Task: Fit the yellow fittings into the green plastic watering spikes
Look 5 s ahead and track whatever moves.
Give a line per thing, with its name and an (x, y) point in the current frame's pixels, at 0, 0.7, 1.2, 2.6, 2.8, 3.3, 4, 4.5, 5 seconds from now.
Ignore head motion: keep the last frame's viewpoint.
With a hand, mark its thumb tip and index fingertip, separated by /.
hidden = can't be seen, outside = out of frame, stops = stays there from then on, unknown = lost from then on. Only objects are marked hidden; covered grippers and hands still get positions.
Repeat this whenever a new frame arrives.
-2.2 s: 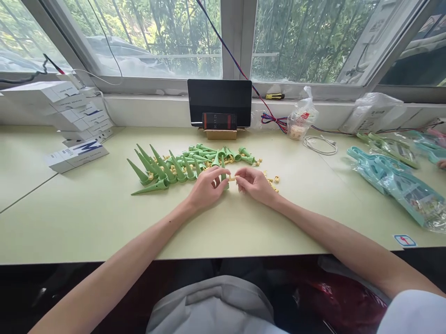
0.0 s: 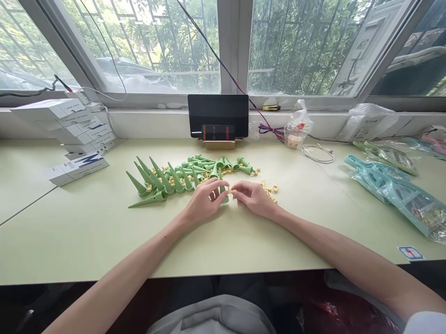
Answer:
right hand: (233, 193)/(231, 193) (231, 195)/(232, 193) (232, 192)/(234, 198) (232, 194)/(234, 201) (232, 193)/(235, 201) (232, 197)/(232, 197) (232, 197)/(234, 201) (233, 197)/(240, 202) (233, 198)/(240, 201)

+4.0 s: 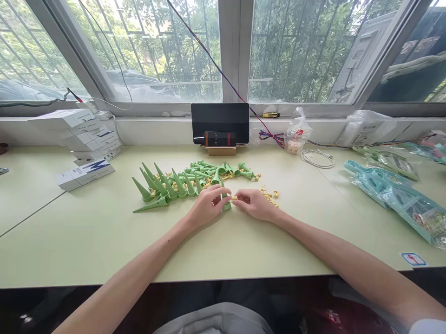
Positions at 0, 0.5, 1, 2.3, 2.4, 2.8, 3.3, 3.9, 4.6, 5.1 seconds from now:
left hand: (229, 197)/(232, 197) (229, 197)/(231, 197) (229, 196)/(232, 196) (228, 196)/(232, 196) (228, 196)/(231, 196) (229, 196)/(232, 197) (229, 197)/(233, 198) (230, 200)/(229, 176) (232, 206)/(231, 202) (230, 203)/(229, 205)
right hand: (234, 202)/(236, 205) (235, 202)/(242, 207) (235, 203)/(242, 206) (235, 203)/(237, 205) (235, 203)/(235, 202) (234, 201)/(235, 200) (233, 201)/(238, 206) (235, 201)/(243, 211) (236, 197)/(245, 210) (234, 203)/(235, 201)

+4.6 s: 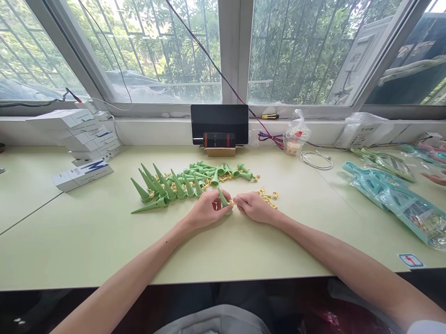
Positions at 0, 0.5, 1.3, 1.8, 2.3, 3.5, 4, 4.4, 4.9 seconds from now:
right hand: (235, 198)/(244, 212) (233, 204)/(233, 202) (234, 205)/(240, 210) (233, 203)/(233, 206) (234, 204)/(234, 207) (235, 204)/(236, 211) (235, 203)/(238, 212) (233, 202)/(232, 204) (234, 203)/(234, 205)

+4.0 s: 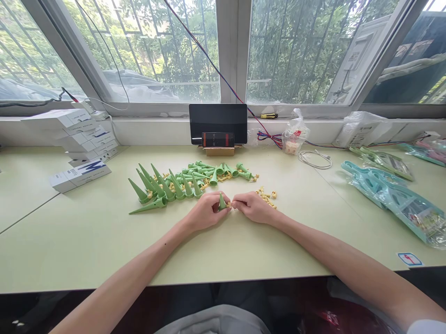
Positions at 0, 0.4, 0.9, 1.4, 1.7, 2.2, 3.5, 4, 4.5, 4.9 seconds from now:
right hand: (234, 203)/(237, 212) (232, 203)/(231, 204) (232, 203)/(233, 205) (232, 203)/(234, 206) (233, 203)/(234, 206) (233, 205)/(236, 208) (235, 203)/(240, 211) (234, 202)/(242, 210) (233, 204)/(235, 206) (233, 204)/(235, 207)

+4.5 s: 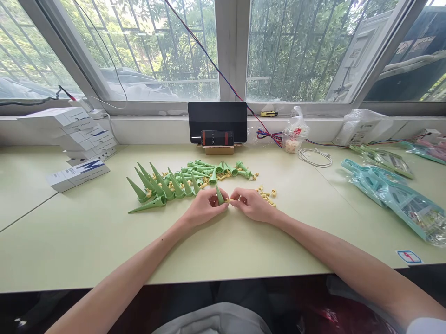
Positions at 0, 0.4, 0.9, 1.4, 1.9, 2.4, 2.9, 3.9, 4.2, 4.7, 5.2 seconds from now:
green plastic watering spike: (220, 197) (220, 196) (221, 198) (221, 198) (221, 198) (221, 198) (214, 190) (203, 186) hidden hidden hidden
small yellow fitting: (230, 200) (230, 201) (231, 202) (231, 202) (231, 202) (231, 200) (224, 193) hidden hidden hidden hidden
left hand: (228, 204)/(229, 202) (230, 204)/(229, 203) (230, 204)/(229, 204) (230, 204)/(229, 204) (230, 205)/(229, 204) (230, 203)/(229, 203) (223, 194)/(220, 193) (210, 182)/(206, 177) (213, 187)/(213, 186) (225, 194)/(225, 189) (225, 194)/(225, 188)
right hand: (233, 202)/(234, 205) (233, 202)/(234, 205) (233, 202)/(236, 206) (233, 203)/(237, 207) (234, 202)/(237, 208) (233, 201)/(236, 206) (233, 199)/(231, 195) (234, 201)/(235, 204) (234, 201)/(235, 205) (232, 204)/(245, 208) (232, 203)/(247, 208)

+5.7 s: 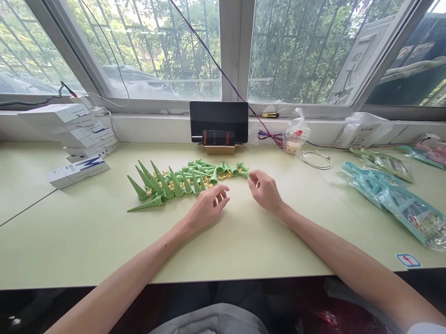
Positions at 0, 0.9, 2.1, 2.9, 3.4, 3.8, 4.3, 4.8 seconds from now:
green plastic watering spike: (243, 173) (246, 175) (232, 193) (231, 195) stops
left hand: (228, 198)/(230, 194) (231, 201)/(221, 213) (229, 199)/(230, 195) (229, 199)/(230, 202) (227, 199)/(226, 205) (226, 198)/(226, 205) (228, 198)/(226, 205) (227, 195)/(224, 201)
right hand: (250, 180)/(247, 179) (251, 181)/(249, 177) (236, 199)/(232, 195) (235, 202)/(230, 194) (235, 202)/(230, 195) (235, 202)/(229, 195) (236, 201)/(230, 196) (238, 200)/(231, 195)

